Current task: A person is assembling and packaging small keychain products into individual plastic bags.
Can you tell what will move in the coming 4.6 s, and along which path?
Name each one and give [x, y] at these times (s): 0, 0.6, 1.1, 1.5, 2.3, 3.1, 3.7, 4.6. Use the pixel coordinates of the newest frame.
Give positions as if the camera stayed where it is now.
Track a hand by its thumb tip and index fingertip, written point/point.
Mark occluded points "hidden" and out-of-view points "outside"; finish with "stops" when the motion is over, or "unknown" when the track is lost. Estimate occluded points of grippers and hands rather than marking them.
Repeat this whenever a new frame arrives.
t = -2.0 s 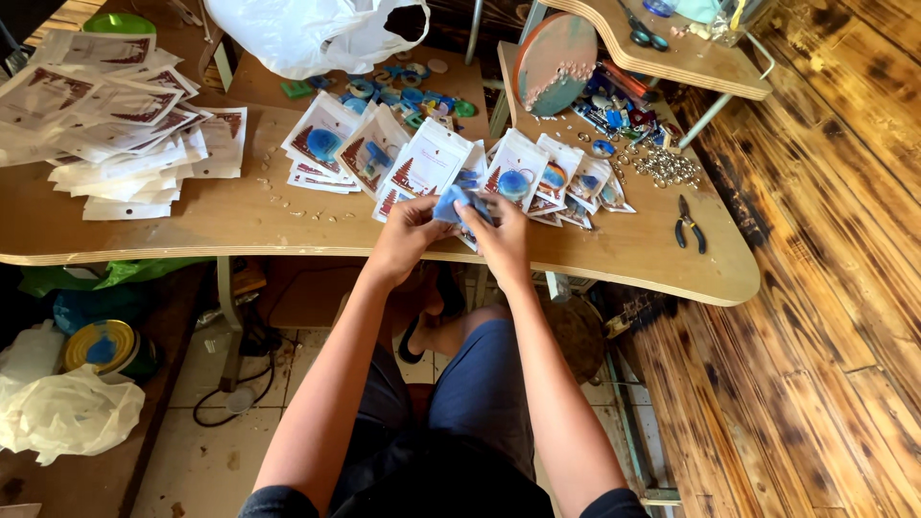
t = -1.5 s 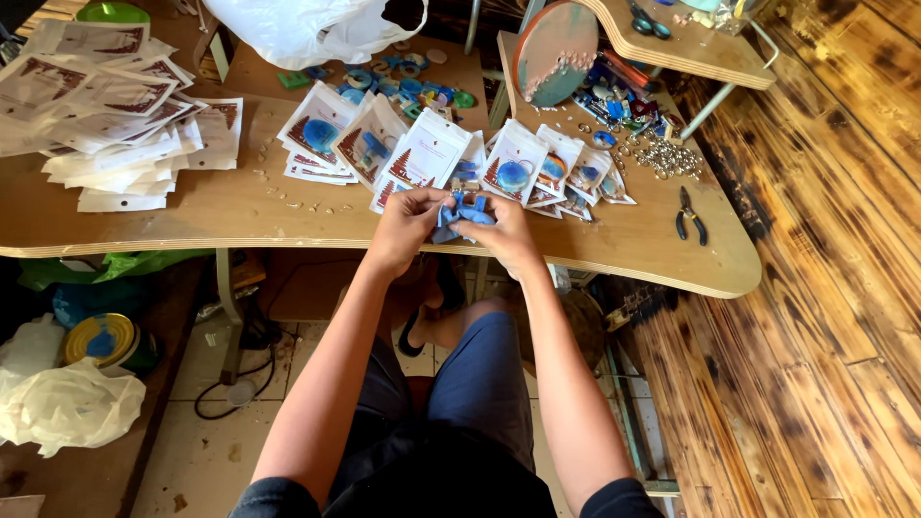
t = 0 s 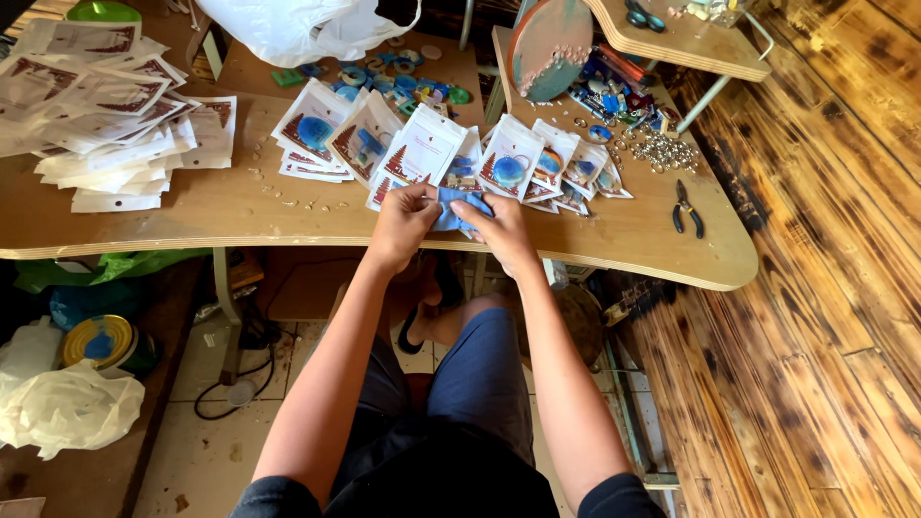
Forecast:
blue polishing cloth: [460, 209] [463, 207] [464, 211] [583, 191] [654, 185] stops
blue resin letter keychain: hidden hidden hidden [458, 198] [465, 203] [529, 200] stops
white printed plastic pouch: [423, 148] [423, 148] [423, 148] [423, 148] [423, 148] [444, 139] [416, 176] [441, 279]
left hand: [442, 205]/[451, 202] [451, 196]/[455, 200] [451, 197]/[452, 201] [444, 189]/[447, 192] [459, 202]/[463, 192] [437, 153]/[412, 125] [402, 121]/[448, 138] [403, 236]/[486, 233]
right hand: [453, 202]/[463, 222] [458, 199]/[464, 219] [461, 199]/[465, 213] [583, 185]/[588, 194] [475, 204]/[473, 193] [534, 207]/[530, 200] stops

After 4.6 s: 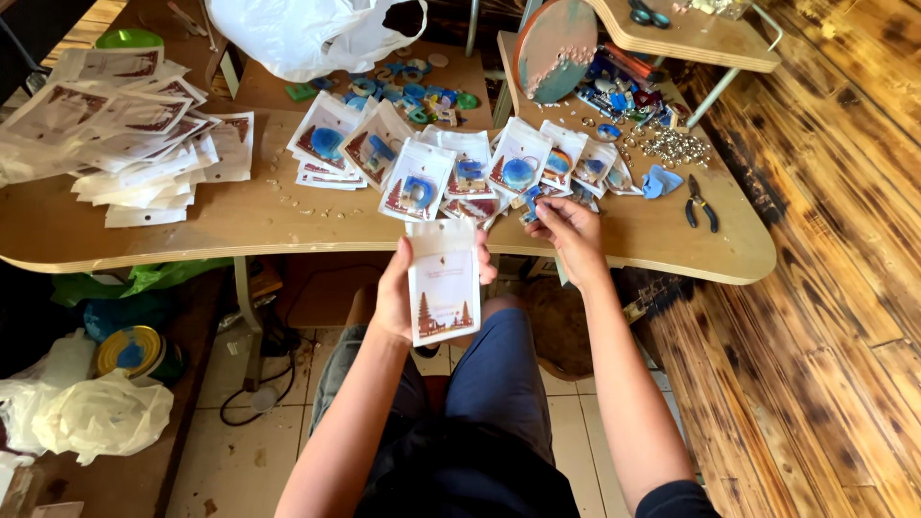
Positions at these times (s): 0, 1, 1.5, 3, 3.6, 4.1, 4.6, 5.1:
blue resin letter keychain: [531, 204] [515, 206] [501, 212] [441, 190] [440, 209] [431, 244] [422, 253] [417, 250]
white printed plastic pouch: [443, 282] [429, 221] [430, 223] [422, 238] [425, 239] [426, 236] [421, 242] [416, 233]
left hand: [405, 241]/[487, 236] [407, 177]/[468, 186] [411, 181]/[473, 189] [407, 178]/[470, 197] [416, 186]/[470, 198] [420, 187]/[463, 194] [432, 185]/[465, 199] [393, 174]/[458, 181]
right hand: [538, 207]/[536, 202] [520, 215]/[527, 192] [512, 218]/[513, 206] [452, 193]/[450, 184] [455, 198]/[448, 197] [431, 176]/[425, 175] [397, 215]/[411, 228] [463, 169]/[451, 157]

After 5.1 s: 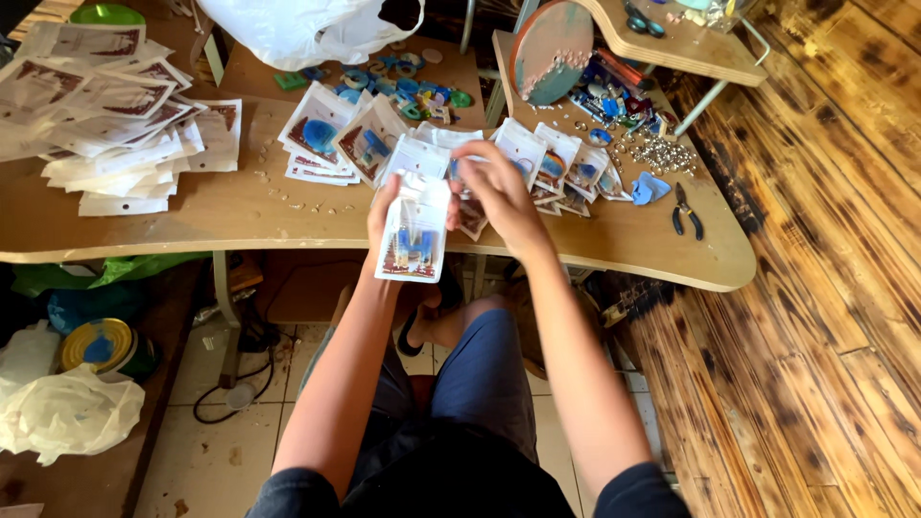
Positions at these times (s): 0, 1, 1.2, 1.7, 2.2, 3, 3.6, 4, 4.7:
blue resin letter keychain: [413, 248] [430, 215] [430, 216] [434, 220] [425, 215] [457, 188] [597, 181] [590, 178] [596, 185]
white printed plastic pouch: [413, 230] [433, 193] [431, 194] [434, 199] [426, 195] [455, 168] [597, 175] [591, 172] [598, 181]
left hand: [391, 169]/[456, 178] [428, 168]/[428, 179] [428, 161]/[429, 172] [414, 157]/[425, 185] [390, 155]/[412, 180] [372, 141]/[403, 152] [395, 149]/[411, 161] [400, 153]/[414, 166] [405, 156]/[419, 169]
right hand: [464, 166]/[451, 154] [443, 176]/[444, 177] [438, 169]/[436, 170] [455, 167]/[444, 173] [485, 162]/[456, 175] [471, 199]/[466, 202] [608, 190]/[606, 193] [610, 185]/[611, 188] [609, 197]/[607, 192]

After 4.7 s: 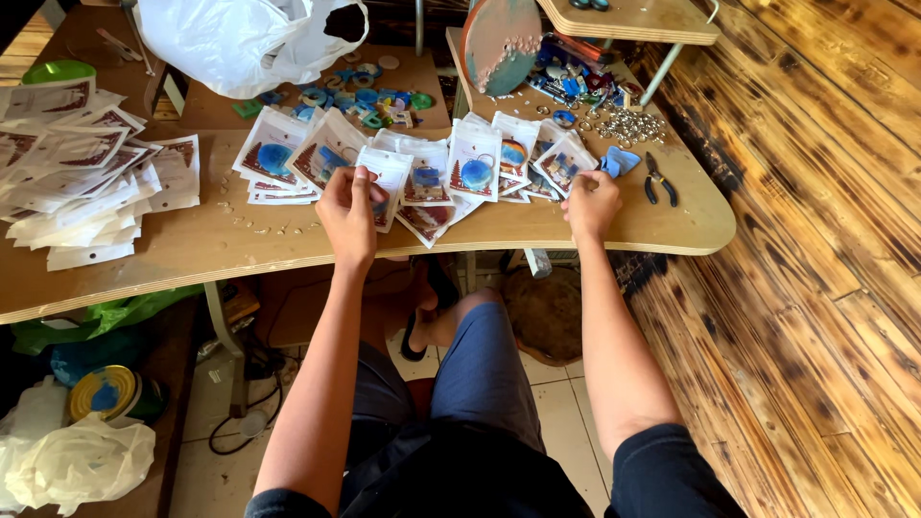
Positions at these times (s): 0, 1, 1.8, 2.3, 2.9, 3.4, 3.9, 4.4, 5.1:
blue polishing cloth: [620, 161] [620, 161] [620, 161] [620, 161] [615, 157] [595, 164] [414, 196] [402, 184] [411, 199]
purple and teal letter keychain: hidden hidden [605, 85] [497, 174] [435, 192] [408, 187] [395, 192] [396, 187] [397, 179]
left hand: [359, 168]/[377, 180] [390, 189]/[391, 200] [399, 196]/[400, 210] [461, 158]/[487, 189] [427, 191]/[436, 182] [403, 192]/[406, 170] [409, 202]/[408, 174] [394, 194]/[394, 168] [379, 189]/[392, 172]
right hand: [579, 179]/[577, 174] [603, 104]/[610, 112] [596, 107]/[596, 104] [514, 176]/[509, 169] [611, 168]/[618, 147] [604, 171]/[605, 156] [399, 182]/[405, 174] [382, 171]/[397, 166] [395, 201]/[402, 170]

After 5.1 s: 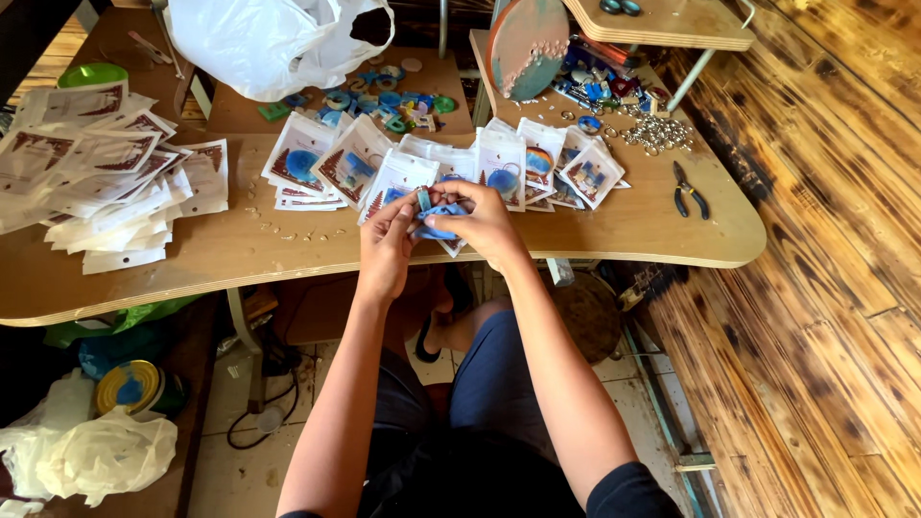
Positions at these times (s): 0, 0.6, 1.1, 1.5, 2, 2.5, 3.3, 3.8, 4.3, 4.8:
right hand: [423, 223]/[430, 191] [421, 221]/[429, 196] [420, 206]/[430, 192] [427, 223]/[436, 195] [441, 217]/[441, 196] [422, 227]/[433, 199] [431, 222]/[438, 197] [425, 226]/[438, 198] [436, 221]/[442, 196] [436, 224]/[440, 197]

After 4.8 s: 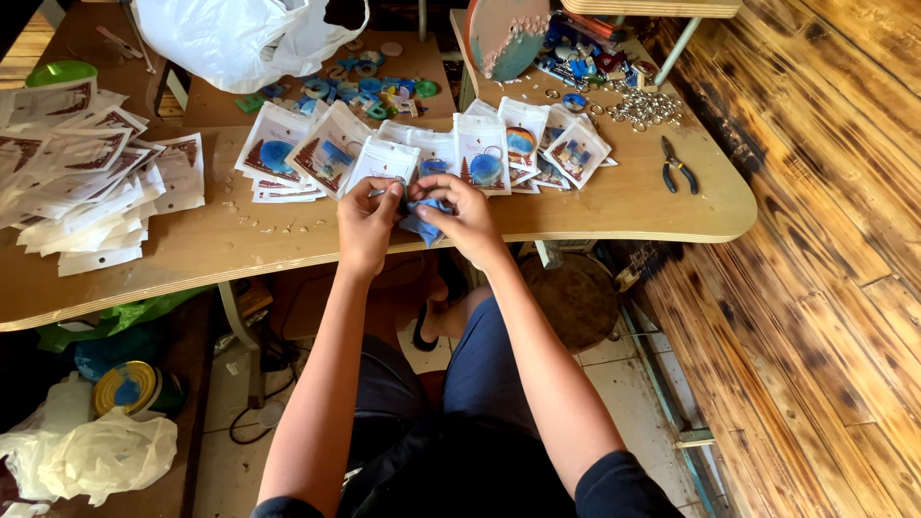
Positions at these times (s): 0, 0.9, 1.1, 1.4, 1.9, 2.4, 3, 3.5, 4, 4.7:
blue polishing cloth: [426, 220] [428, 220] [432, 213] [559, 158] [587, 161] [612, 164] stops
purple and teal letter keychain: [403, 197] [403, 197] [399, 197] [398, 195] [405, 195] [432, 214] [530, 232] [553, 239] [514, 224] [433, 230]
white printed plastic pouch: hidden hidden hidden hidden hidden hidden hidden hidden [334, 72] [411, 214]
left hand: [394, 186]/[398, 185] [394, 187]/[398, 189] [388, 181]/[395, 182] [385, 179]/[393, 179] [395, 183]/[407, 176] [436, 201]/[433, 195] [148, 143]/[145, 116] [112, 169]/[130, 166] [291, 127]/[286, 127] [357, 163]/[415, 162]
right hand: [416, 208]/[419, 180] [418, 204]/[419, 181] [429, 200]/[429, 176] [568, 154]/[580, 146] [593, 159]/[592, 138] [435, 210]/[425, 204] [540, 219]/[534, 215] [569, 232]/[562, 230] [534, 213]/[525, 211] [451, 215]/[446, 210]

